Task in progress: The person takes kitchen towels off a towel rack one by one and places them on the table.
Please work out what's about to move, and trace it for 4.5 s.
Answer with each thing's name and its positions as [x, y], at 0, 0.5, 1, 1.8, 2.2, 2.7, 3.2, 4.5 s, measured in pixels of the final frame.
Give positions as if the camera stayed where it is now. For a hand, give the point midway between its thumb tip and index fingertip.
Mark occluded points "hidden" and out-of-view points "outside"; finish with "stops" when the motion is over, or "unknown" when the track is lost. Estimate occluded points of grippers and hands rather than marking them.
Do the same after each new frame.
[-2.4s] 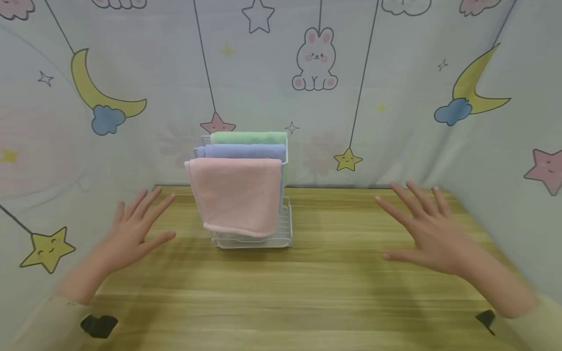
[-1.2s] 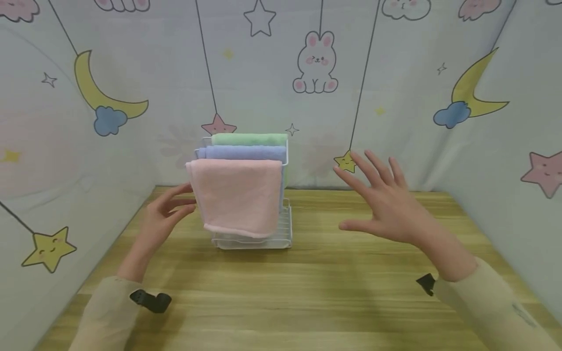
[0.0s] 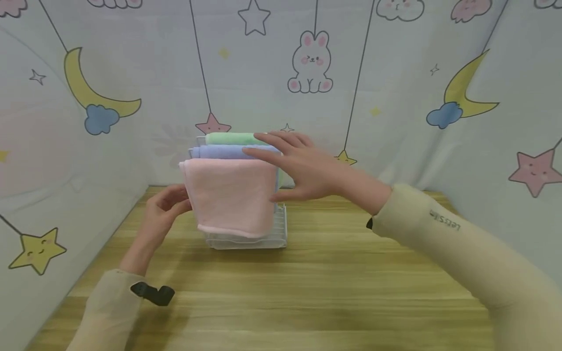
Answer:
pink towel: [231, 197] [231, 197] [231, 197] [233, 196] [232, 195] [235, 193] [235, 194] [233, 159]
right hand: [253, 176] [232, 174] [223, 169] [221, 165] [220, 165] [230, 159] [228, 161] [229, 115]

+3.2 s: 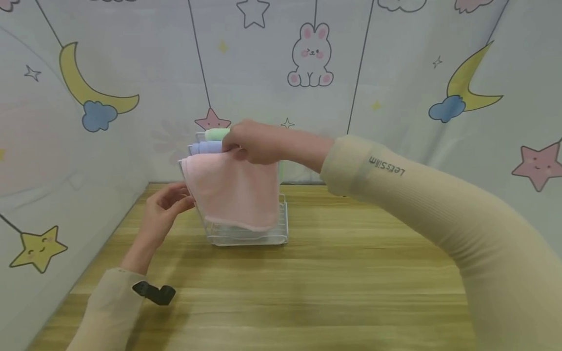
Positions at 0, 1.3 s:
pink towel: [234, 191] [233, 156]
right hand: [227, 158] [228, 111]

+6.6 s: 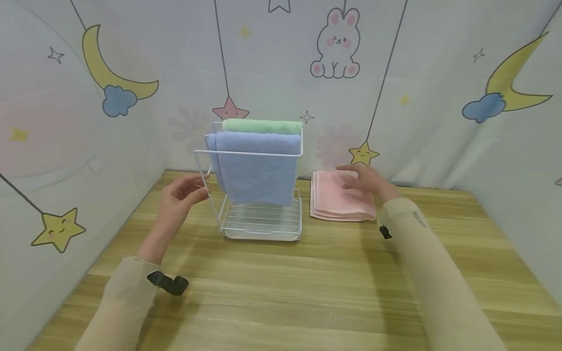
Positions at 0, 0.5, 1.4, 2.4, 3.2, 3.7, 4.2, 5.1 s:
right hand: [334, 177] [329, 150] [295, 102] [250, 143] [254, 141] [254, 141] [256, 139] [254, 134]

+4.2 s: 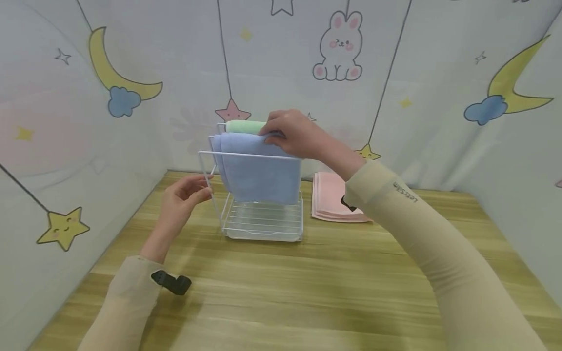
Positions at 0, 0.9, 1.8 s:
blue towel: [258, 169] [259, 166] [254, 100]
right hand: [259, 140] [257, 135] [260, 46]

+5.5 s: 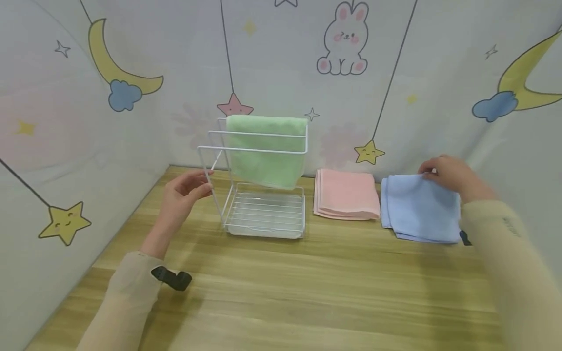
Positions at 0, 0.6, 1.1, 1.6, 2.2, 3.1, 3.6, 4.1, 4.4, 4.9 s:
blue towel: [421, 208] [410, 206] [407, 206] [407, 206] [407, 207] stops
right hand: [416, 176] [411, 180] [404, 188] [398, 190] [399, 192] [398, 192] [396, 165] [373, 107] [344, 89] [294, 88]

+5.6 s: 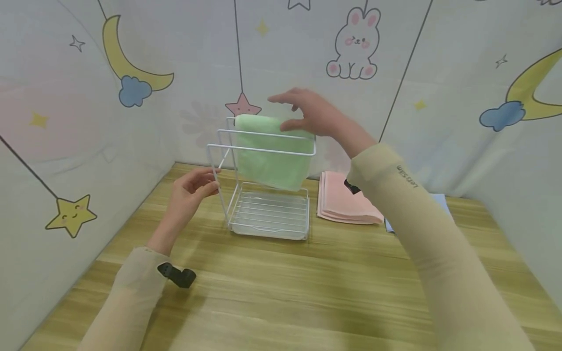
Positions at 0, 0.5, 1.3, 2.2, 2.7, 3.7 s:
green towel: [274, 152] [274, 152] [275, 151] [276, 151] [274, 151] [287, 97]
right hand: [270, 117] [272, 126] [272, 123] [275, 119] [271, 118] [281, 47]

